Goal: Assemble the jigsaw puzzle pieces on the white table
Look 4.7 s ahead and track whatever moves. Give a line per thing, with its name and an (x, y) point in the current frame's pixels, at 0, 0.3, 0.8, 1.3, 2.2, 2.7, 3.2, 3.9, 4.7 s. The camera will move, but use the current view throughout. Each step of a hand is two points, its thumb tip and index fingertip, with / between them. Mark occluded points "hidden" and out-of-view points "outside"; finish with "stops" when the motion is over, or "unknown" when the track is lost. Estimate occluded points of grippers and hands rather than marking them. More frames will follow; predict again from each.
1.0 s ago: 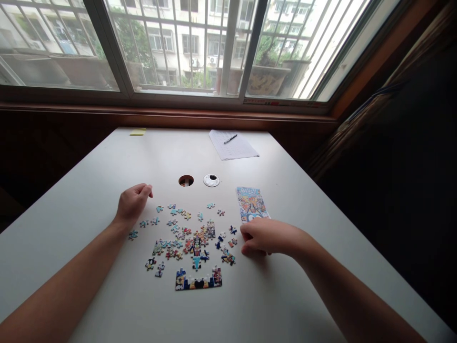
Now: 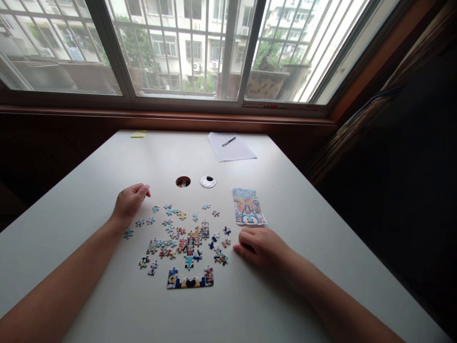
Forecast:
left hand: (148, 188)/(149, 197) (148, 189)/(148, 197) (148, 188)/(149, 197) (148, 189)/(149, 198) (150, 188)/(150, 197) (171, 212)/(176, 212) (178, 229)/(181, 229) stops

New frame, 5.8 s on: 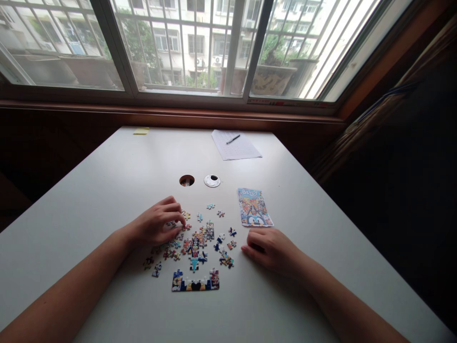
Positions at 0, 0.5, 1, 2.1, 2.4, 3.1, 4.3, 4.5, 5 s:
red-orange jigsaw piece: (187, 227) (187, 227) (187, 227) (187, 227) (187, 226) (189, 225) (196, 229) stops
left hand: (180, 228)/(185, 228) (183, 230)/(186, 228) (183, 230)/(185, 228) (183, 230)/(186, 227) (186, 227)/(187, 225) (188, 227)/(187, 225) (195, 224)/(197, 228) (195, 225)/(197, 229) (198, 228)/(198, 229)

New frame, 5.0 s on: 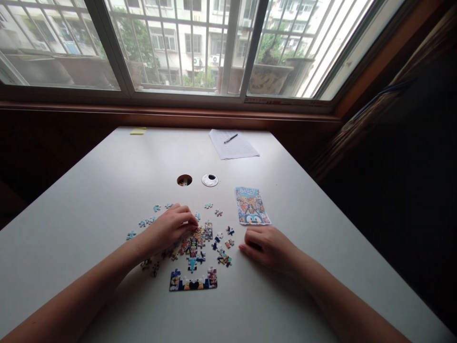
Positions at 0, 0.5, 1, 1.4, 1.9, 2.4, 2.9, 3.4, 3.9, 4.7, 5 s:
left hand: (196, 227)/(196, 229) (190, 236)/(201, 234) (189, 239)/(200, 236) (185, 228)/(195, 226) (147, 186)/(153, 196) (149, 185)/(155, 194) (149, 184)/(155, 192) stops

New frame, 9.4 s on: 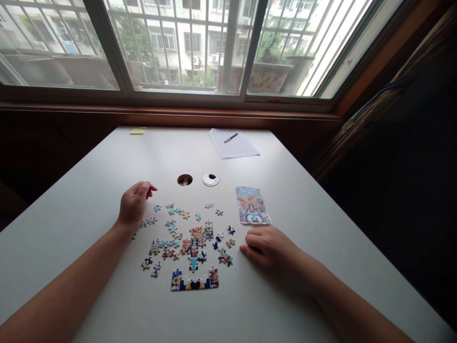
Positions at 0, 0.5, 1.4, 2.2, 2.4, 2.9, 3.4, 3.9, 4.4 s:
purple and white patterned jigsaw piece: (177, 236) (177, 236) (177, 236) (177, 236) (177, 236) (179, 235) (179, 233) (179, 229) (178, 227)
left hand: (149, 184)/(155, 191) (146, 185)/(154, 191) (166, 194)/(171, 193) (171, 227)/(177, 229) (172, 230)/(179, 232) (178, 235)/(179, 238) (181, 232)/(180, 238) (183, 231)/(181, 236) (180, 231)/(181, 233)

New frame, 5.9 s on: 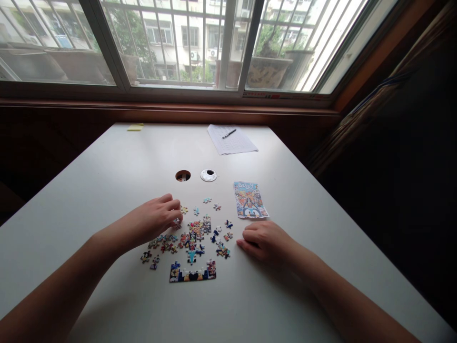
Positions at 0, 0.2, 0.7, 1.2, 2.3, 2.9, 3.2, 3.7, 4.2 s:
purple and white patterned jigsaw piece: (176, 221) (176, 222) (177, 225) (197, 240) (211, 255) (210, 258) stops
left hand: (177, 223)/(180, 226) (178, 224)/(176, 228) (178, 224)/(176, 228) (199, 240)/(194, 241) (207, 238)/(205, 237) (191, 250)/(197, 255) (194, 259)/(204, 264) (199, 271)/(209, 276) (197, 273)/(210, 278)
right hand: (241, 241)/(254, 248) (241, 242)/(255, 248) (241, 241)/(255, 248) (240, 241)/(255, 248) (221, 256)/(219, 254) (215, 260)/(214, 255) (217, 259)/(216, 255) (217, 263)/(215, 256) (221, 259)/(214, 258)

